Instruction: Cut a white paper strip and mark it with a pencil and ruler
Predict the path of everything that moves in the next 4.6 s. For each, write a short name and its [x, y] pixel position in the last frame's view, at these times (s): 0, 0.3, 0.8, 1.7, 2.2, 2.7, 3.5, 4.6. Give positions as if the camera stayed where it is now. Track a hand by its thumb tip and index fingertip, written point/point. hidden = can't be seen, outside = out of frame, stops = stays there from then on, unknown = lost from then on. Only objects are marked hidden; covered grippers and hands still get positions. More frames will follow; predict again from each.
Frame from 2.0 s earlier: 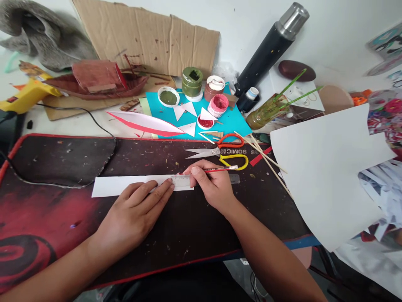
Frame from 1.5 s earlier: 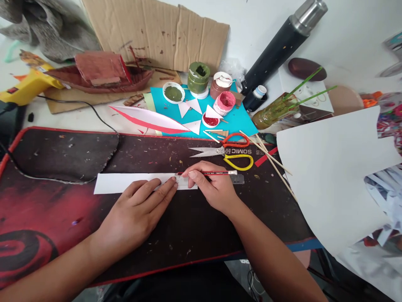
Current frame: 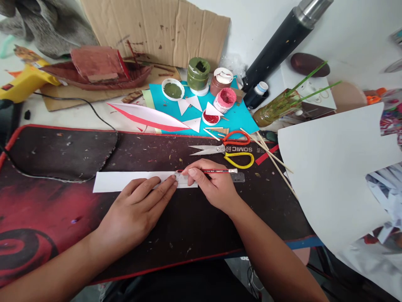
red pencil: [207, 171] [206, 171] [207, 171] [207, 171] [231, 178] [214, 186] [217, 184] [218, 185]
clear plastic ruler: [201, 179] [201, 179] [201, 179] [201, 179] [201, 179] [204, 179] [205, 179] [210, 183]
left hand: [162, 199]/[177, 185] [162, 199]/[178, 185] [163, 201]/[179, 184] [164, 199]/[177, 184] [163, 198]/[179, 184] [163, 196]/[179, 182] [151, 192]/[157, 169] [147, 185]/[148, 162]
right hand: [187, 167]/[183, 179] [187, 167]/[183, 179] [187, 167]/[183, 179] [188, 168]/[183, 178] [211, 168]/[201, 169] [205, 184]/[197, 177] [207, 182]/[200, 175] [207, 182]/[202, 179]

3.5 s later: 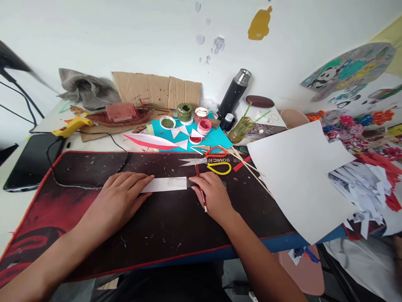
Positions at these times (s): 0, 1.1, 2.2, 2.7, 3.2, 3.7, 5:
clear plastic ruler: [191, 182] [195, 184] [196, 186] [199, 188] stops
white paper strip: [147, 185] [146, 186] [153, 196] [161, 196] [160, 195] [164, 196] [164, 197]
left hand: [149, 194]/[154, 178] [146, 188]/[147, 173] [155, 190]/[150, 172] [161, 193]/[152, 171] [153, 190]/[157, 191] [155, 195]/[162, 193] [155, 193]/[162, 193]

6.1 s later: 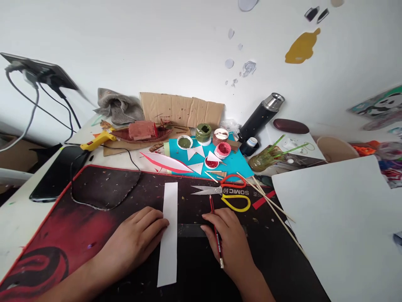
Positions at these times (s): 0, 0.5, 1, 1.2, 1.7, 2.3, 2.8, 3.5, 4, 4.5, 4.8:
red pencil: [216, 230] [217, 229] [216, 229] [217, 230] [217, 232] [214, 234] [215, 239] [221, 239] [221, 240] [224, 246] [222, 248]
clear plastic ruler: [210, 231] [210, 231] [210, 231] [210, 231] [210, 231] [210, 232] [211, 236] [217, 236] [220, 236] [222, 239] [211, 240]
left hand: [163, 227]/[168, 225] [164, 229]/[168, 226] [164, 229]/[168, 228] [165, 230]/[168, 228] [165, 230]/[168, 228] [164, 230]/[167, 229] [164, 229]/[167, 229] [164, 229]/[167, 227] [200, 229]/[198, 224] [199, 236]/[202, 233] [182, 233]/[186, 238]
right hand: [205, 222]/[201, 218] [206, 223]/[202, 221] [207, 222]/[202, 221] [207, 222]/[202, 221] [208, 221]/[201, 222] [203, 230]/[199, 223] [206, 232]/[201, 228] [212, 232]/[207, 230] [212, 232]/[207, 229] [214, 234]/[208, 232] [211, 238]/[207, 233]

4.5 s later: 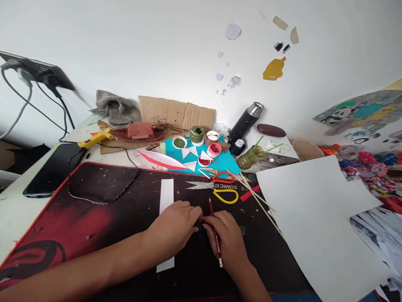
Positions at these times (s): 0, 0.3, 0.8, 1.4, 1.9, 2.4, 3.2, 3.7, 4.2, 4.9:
red pencil: [215, 232] [214, 233] [204, 224] [201, 204] [199, 203] [200, 202] [198, 208] [198, 208] [200, 209] [202, 209]
clear plastic ruler: [214, 226] [204, 226] [180, 221] [177, 202] [176, 199] [174, 197] [180, 201] stops
left hand: [193, 226]/[196, 223] [178, 221]/[182, 225] [155, 217]/[153, 221] [154, 209]/[157, 206] [152, 210]/[157, 204] [166, 227]/[173, 214] [165, 234]/[178, 221] [164, 235]/[172, 217] stops
right hand: [206, 222]/[202, 221] [205, 224]/[201, 220] [190, 226]/[192, 214] [191, 203]/[190, 196] [189, 203]/[187, 193] [191, 200]/[187, 194] [190, 205]/[186, 199] [191, 204]/[184, 200] [192, 204]/[187, 201] [193, 204]/[187, 201]

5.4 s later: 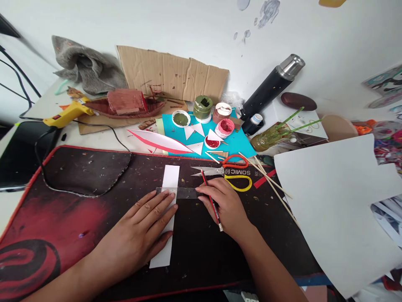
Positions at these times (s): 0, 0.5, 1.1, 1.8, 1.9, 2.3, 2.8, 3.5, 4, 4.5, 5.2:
red pencil: [211, 200] [212, 199] [225, 198] [226, 188] [222, 189] [209, 188] [190, 184] [189, 185] [190, 187] [198, 191] [209, 200]
right hand: [200, 194]/[194, 191] [201, 193]/[195, 191] [213, 190]/[203, 184] [219, 177]/[203, 194] [212, 178]/[199, 194] [197, 178]/[189, 191] [175, 177]/[175, 196] [173, 179]/[174, 196] [174, 182]/[173, 197] [183, 185]/[180, 198] [195, 192]/[188, 193]

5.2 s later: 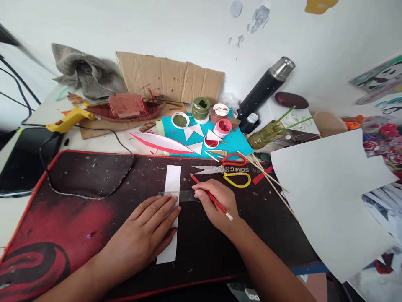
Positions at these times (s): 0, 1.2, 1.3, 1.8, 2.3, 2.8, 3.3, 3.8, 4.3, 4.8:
red pencil: [211, 196] [213, 191] [212, 188] [209, 171] [211, 173] [210, 173] [209, 174] [209, 175] [208, 175] [206, 176]
clear plastic ruler: [189, 196] [192, 210] stops
left hand: [173, 224]/[183, 210] [182, 223]/[188, 206] [181, 224]/[187, 208] [180, 222]/[188, 211] [177, 220]/[187, 211] [183, 220]/[190, 211] [174, 218]/[187, 208] stops
right hand: [198, 189]/[191, 191] [201, 183]/[194, 190] [201, 177]/[193, 188] [201, 158]/[192, 174] [205, 159]/[195, 177] [202, 160]/[194, 178] [200, 162]/[193, 179] [200, 163]/[193, 178] [198, 163]/[191, 176] [193, 167]/[189, 177]

